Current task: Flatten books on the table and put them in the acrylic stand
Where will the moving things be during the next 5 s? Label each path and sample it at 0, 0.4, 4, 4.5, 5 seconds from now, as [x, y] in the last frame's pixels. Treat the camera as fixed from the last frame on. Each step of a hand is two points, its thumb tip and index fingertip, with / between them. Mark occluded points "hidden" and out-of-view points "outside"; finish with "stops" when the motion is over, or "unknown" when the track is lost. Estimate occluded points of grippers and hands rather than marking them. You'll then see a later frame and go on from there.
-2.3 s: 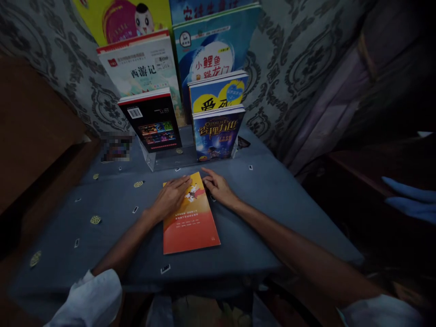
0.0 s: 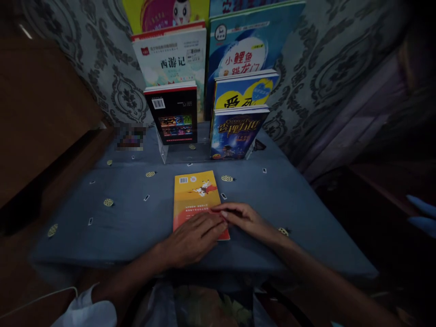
orange and yellow paperback book: [199, 205] [199, 206] [185, 177] [184, 177] [180, 163]
left hand: [217, 240]/[231, 226] [191, 247]/[199, 217] unknown
right hand: [219, 213]/[211, 210] [218, 210]/[210, 208] [205, 183]/[205, 163] [205, 183]/[205, 163] [201, 167]/[200, 147]

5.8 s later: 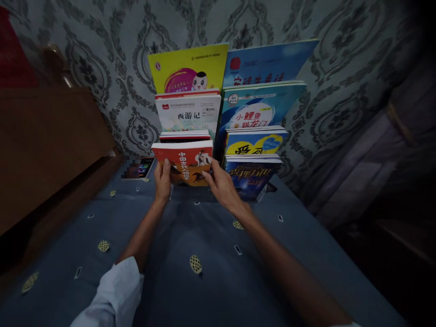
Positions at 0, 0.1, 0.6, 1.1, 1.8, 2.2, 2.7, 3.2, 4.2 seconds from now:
orange and yellow paperback book: [186, 166] [187, 167] [189, 170] [190, 171] [191, 178] stops
left hand: [166, 160]/[173, 155] [167, 160]/[173, 157] [169, 161]/[174, 165] [171, 161]/[173, 163] [171, 163]/[168, 163] [170, 163]/[169, 163] [168, 162]/[169, 162] [168, 162]/[169, 162] [173, 168]/[178, 156]
right hand: [204, 172]/[202, 156] [203, 173]/[200, 157] [204, 176]/[204, 169] [205, 175]/[205, 168] [206, 180]/[205, 171] [207, 178]/[203, 169] [208, 178]/[202, 169] [207, 178]/[202, 168] [208, 173]/[205, 152]

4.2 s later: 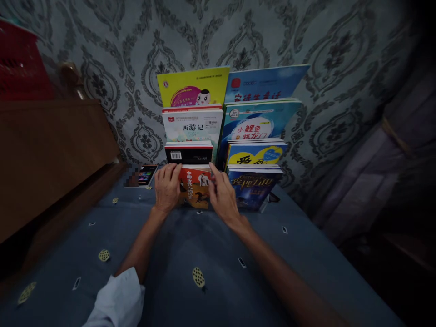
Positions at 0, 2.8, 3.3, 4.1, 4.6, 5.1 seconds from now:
black animal book with lion cover: [142, 176] [139, 178] [140, 177] [143, 196] [140, 209] [163, 257]
left hand: [177, 176]/[182, 164] [148, 185]/[142, 182] [145, 184]/[146, 184] [148, 193]/[136, 189] [138, 206]/[136, 201] unknown
right hand: [211, 182]/[208, 161] [175, 231]/[169, 231] [175, 232]/[169, 232] [174, 232]/[169, 231] [175, 231]/[170, 231] [163, 240]/[155, 233]

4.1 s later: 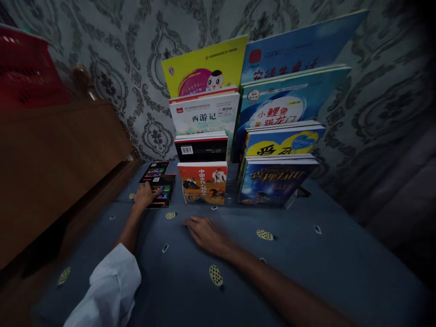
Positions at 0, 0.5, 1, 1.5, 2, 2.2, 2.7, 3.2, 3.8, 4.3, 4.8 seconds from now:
black animal book with lion cover: [157, 192] [155, 205] [178, 254] [205, 262] [205, 262] [205, 262] [206, 262] [230, 268] [242, 275] [238, 266] [233, 250]
left hand: [161, 189]/[149, 185] [153, 202]/[150, 197] unknown
right hand: [189, 228]/[184, 228] [190, 227]/[184, 228] [177, 237]/[170, 229] [186, 243]/[180, 227] [221, 235]/[210, 222] [222, 233]/[211, 220] [222, 237]/[213, 224] [240, 220]/[233, 212] [257, 222]/[249, 216] [261, 238]/[253, 233] [246, 232]/[237, 227]

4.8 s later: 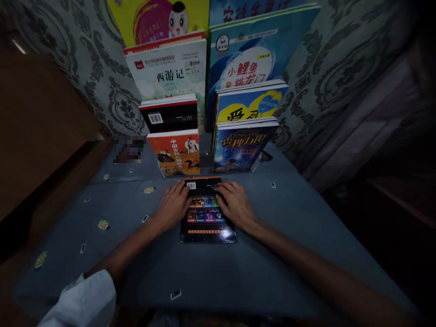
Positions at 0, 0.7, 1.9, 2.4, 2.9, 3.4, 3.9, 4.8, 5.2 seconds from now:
black animal book with lion cover: [206, 210] [208, 210] [206, 208] [208, 208] [205, 207] [204, 209] [205, 210] [209, 224] [211, 253]
left hand: [189, 197]/[191, 189] [187, 189]/[191, 177] [219, 203]/[228, 194] [224, 244]/[239, 237] [185, 189]/[193, 184] [183, 190]/[193, 186] [185, 192]/[193, 186] [186, 204]/[197, 197] [188, 225]/[201, 216]
right hand: [217, 194]/[210, 191] [196, 193]/[189, 187] [221, 179]/[212, 175] [218, 186]/[210, 178] [214, 190]/[207, 183] [184, 231]/[177, 224] [210, 247]/[197, 227] [225, 280]/[216, 233] [243, 307]/[218, 273]

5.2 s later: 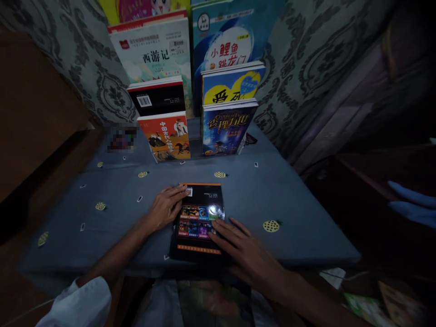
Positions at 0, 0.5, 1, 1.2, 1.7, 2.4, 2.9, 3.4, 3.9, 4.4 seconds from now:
black animal book with lion cover: [200, 221] [201, 235] [205, 181] [202, 169] [199, 184] stops
left hand: [180, 200]/[192, 192] [180, 208]/[192, 202] [180, 194]/[185, 190] [181, 186]/[182, 179] [178, 188]/[180, 182] [182, 179]/[184, 173] [184, 171]/[189, 163] [186, 171]/[188, 163] [186, 170]/[190, 163] [205, 169]/[211, 161]
right hand: [226, 259]/[205, 235] [222, 262]/[208, 248] [226, 184]/[221, 186] [221, 175]/[218, 178] [215, 181]/[211, 175] [215, 179]/[209, 176] [190, 171]/[183, 163] [207, 165]/[202, 160] [214, 159]/[206, 154] [213, 156]/[206, 153]

